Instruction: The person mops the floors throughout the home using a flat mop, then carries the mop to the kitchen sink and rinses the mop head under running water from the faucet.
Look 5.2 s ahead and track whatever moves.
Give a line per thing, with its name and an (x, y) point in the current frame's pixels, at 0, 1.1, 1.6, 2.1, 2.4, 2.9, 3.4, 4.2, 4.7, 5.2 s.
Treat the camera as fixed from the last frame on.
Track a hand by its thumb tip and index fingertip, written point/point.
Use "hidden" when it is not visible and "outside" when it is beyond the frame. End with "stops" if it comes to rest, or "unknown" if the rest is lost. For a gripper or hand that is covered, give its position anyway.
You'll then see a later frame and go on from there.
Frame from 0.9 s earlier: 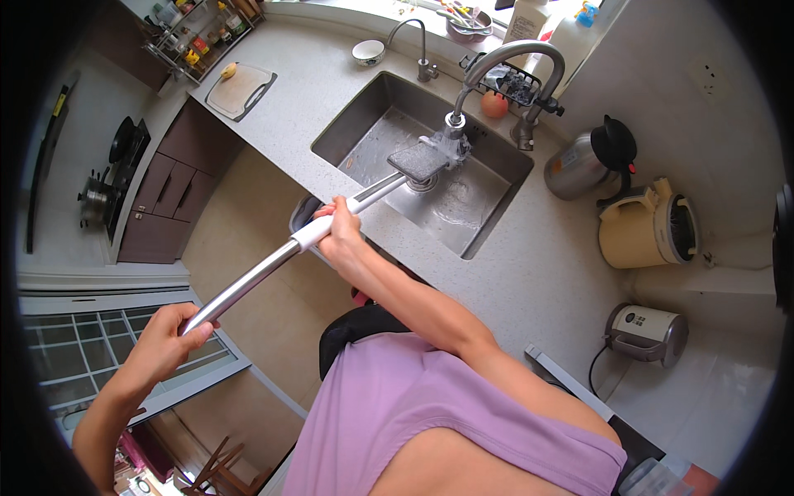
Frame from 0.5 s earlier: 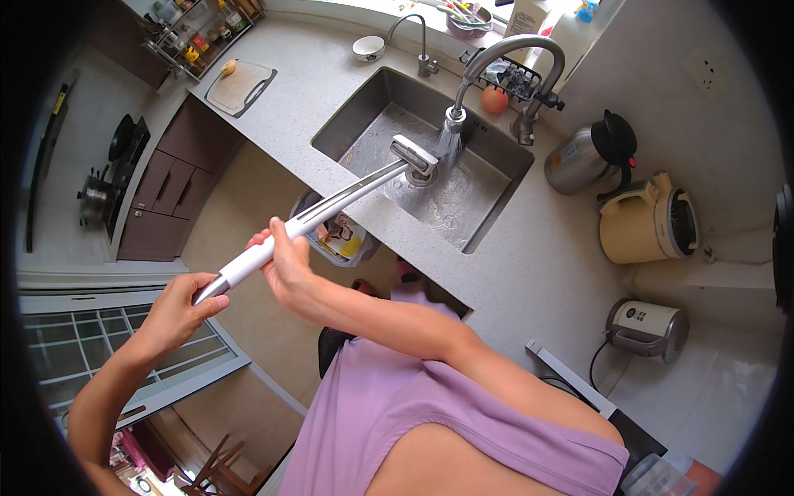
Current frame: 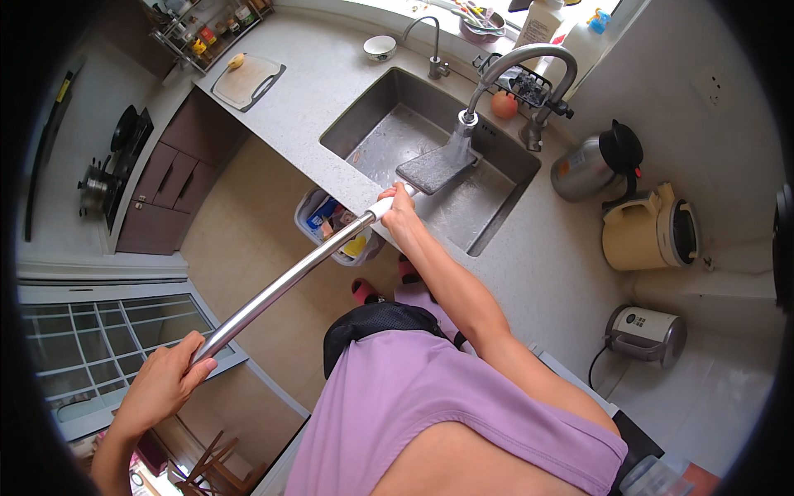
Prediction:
flat mop with silver pole and gray pad: (304, 265) (300, 271) (303, 234) (294, 276) (297, 267) (296, 257) (293, 288) (276, 250) (290, 269) (323, 240)
left hand: (212, 362)/(196, 364) (219, 381)/(216, 375) (235, 315)/(234, 311) (222, 384)/(217, 370) (223, 355)/(225, 353) (237, 329)/(232, 324) (217, 381)/(215, 378) (264, 302)/(250, 289) (212, 356)/(214, 364) (213, 341)/(216, 343)
right hand: (392, 178)/(393, 185) (393, 174)/(394, 181) (289, 220)/(289, 228) (383, 181)/(384, 188) (360, 197)/(362, 204) (267, 253)/(268, 263) (386, 183)/(388, 188) (321, 200)/(314, 211) (380, 176)/(370, 186) (526, 162)/(516, 163)

